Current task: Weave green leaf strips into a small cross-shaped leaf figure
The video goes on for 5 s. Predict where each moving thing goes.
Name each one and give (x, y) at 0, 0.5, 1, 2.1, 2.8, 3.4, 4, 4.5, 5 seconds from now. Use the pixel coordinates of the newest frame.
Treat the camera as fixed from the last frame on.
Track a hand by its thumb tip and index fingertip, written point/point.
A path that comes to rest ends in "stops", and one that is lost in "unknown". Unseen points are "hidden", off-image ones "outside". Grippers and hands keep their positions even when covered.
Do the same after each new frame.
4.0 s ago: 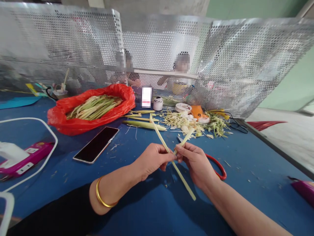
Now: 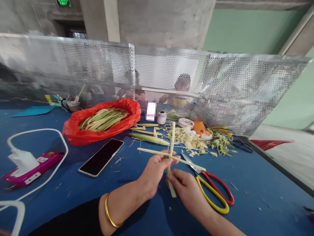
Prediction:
cross-shaped woven green leaf strips: (171, 156) (172, 160) (182, 154) (180, 185) (173, 165) (170, 162) (170, 162) (174, 167) (176, 169)
left hand: (175, 157)/(176, 153) (177, 160)/(178, 158) (172, 160)/(177, 153) (187, 187)/(185, 198) (177, 165)/(181, 162) (177, 162)/(178, 159) (178, 163)/(179, 161) (181, 168)/(184, 167) (185, 171)/(185, 169)
right hand: (167, 175)/(170, 186) (179, 166)/(178, 158) (196, 158)/(188, 156) (187, 162)/(188, 168) (180, 172)/(175, 175) (177, 177)/(165, 170) (173, 177)/(165, 173) (180, 167)/(180, 172) (180, 165)/(181, 170)

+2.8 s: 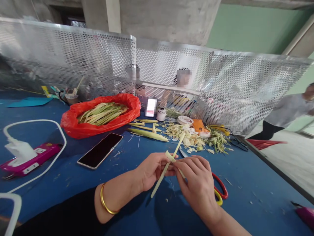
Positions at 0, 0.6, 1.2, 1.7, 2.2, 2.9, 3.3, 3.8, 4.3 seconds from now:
cross-shaped woven green leaf strips: (172, 159) (168, 157) (169, 157) (172, 162) (174, 163) (171, 159) (176, 164) (170, 157) (170, 154)
left hand: (175, 159)/(179, 157) (175, 158)/(176, 154) (176, 158)/(177, 156) (179, 163)/(182, 162) (183, 166)/(183, 164) (176, 163)/(175, 160) (180, 170)/(183, 168) (176, 160)/(176, 162) (173, 156)/(171, 157)
right hand: (178, 166)/(173, 169) (175, 171)/(163, 164) (171, 171)/(164, 167) (178, 162)/(178, 167) (178, 160)/(179, 165) (177, 165)/(170, 163) (183, 159)/(183, 166) (179, 161)/(179, 161) (187, 165)/(179, 160)

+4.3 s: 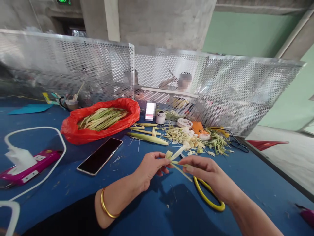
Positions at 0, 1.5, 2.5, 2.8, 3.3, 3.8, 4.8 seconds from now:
cross-shaped woven green leaf strips: (170, 158) (174, 162) (176, 163) (175, 162) (177, 165) (181, 183) (184, 189)
left hand: (173, 160)/(170, 161) (174, 164)/(174, 164) (175, 165)/(176, 165) (174, 165)/(175, 165) (175, 169)/(178, 168) (174, 183)/(179, 191) (185, 195)/(178, 198)
right hand: (187, 168)/(178, 163) (178, 163)/(179, 170) (179, 163)/(180, 169) (177, 163)/(178, 169) (181, 160)/(177, 158) (179, 170)/(180, 175) (184, 155)/(185, 162)

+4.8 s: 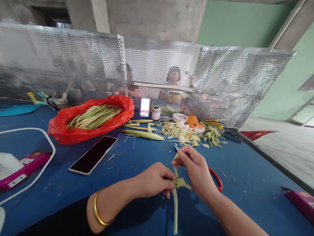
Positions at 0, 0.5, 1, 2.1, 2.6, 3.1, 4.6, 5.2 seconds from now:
cross-shaped woven green leaf strips: (178, 182) (176, 175) (171, 162) (164, 150) (165, 151) (164, 150) (173, 168) (174, 168)
left hand: (178, 187)/(172, 191) (182, 177)/(179, 182) (175, 163)/(172, 170) (169, 152)/(170, 156) (169, 151)/(167, 150) (166, 151)/(167, 150) (176, 168)/(177, 174) (178, 168)/(177, 174)
right hand: (178, 149)/(179, 155) (174, 155)/(171, 155) (177, 156)/(173, 161) (161, 167)/(162, 183) (163, 167)/(166, 182) (172, 161)/(174, 165) (175, 154)/(179, 165) (180, 149)/(180, 151)

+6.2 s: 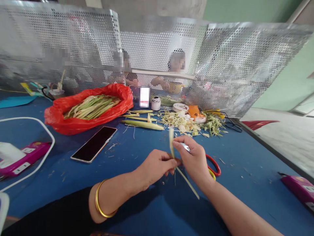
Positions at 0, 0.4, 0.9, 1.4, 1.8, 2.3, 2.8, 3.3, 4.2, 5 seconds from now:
cross-shaped woven green leaf strips: (175, 162) (165, 138) (167, 142) (166, 143) (168, 145) (166, 143) (167, 149) (167, 149) (172, 162) (166, 141)
left hand: (181, 159)/(175, 169) (171, 141)/(171, 137) (172, 143)/(172, 141) (171, 146)/(172, 144) (174, 143)/(167, 153) (168, 136)/(169, 146) (170, 147)/(169, 148) (171, 145)/(170, 147) (177, 164)/(176, 167) (170, 144)/(168, 137)
right hand: (176, 143)/(175, 144) (167, 150)/(164, 154) (164, 153)/(165, 163) (171, 149)/(172, 155) (174, 149)/(178, 162) (173, 150)/(177, 161) (172, 151)/(174, 160) (171, 148)/(174, 159) (170, 149)/(168, 150) (163, 156)/(162, 158)

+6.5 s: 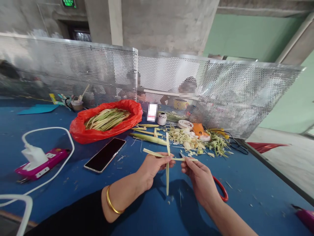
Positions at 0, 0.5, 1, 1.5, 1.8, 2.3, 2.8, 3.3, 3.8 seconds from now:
cross-shaped woven green leaf strips: (169, 159) (178, 159) (176, 154) (172, 158) (171, 160) (173, 161) (171, 161) (173, 166) (173, 165)
left hand: (174, 155)/(174, 155) (177, 161)/(180, 155) (166, 143)/(173, 150) (174, 157)/(175, 164) (173, 159)/(173, 158) (175, 158)/(176, 158) (176, 161)/(175, 162) (177, 162)/(178, 163) (177, 162)/(180, 163)
right hand: (185, 157)/(184, 161) (176, 162)/(173, 166) (177, 158)/(179, 165) (174, 164)/(172, 168) (173, 166)/(173, 172) (175, 162)/(171, 164) (174, 162)/(174, 174) (175, 164)/(173, 171) (177, 165)/(173, 167)

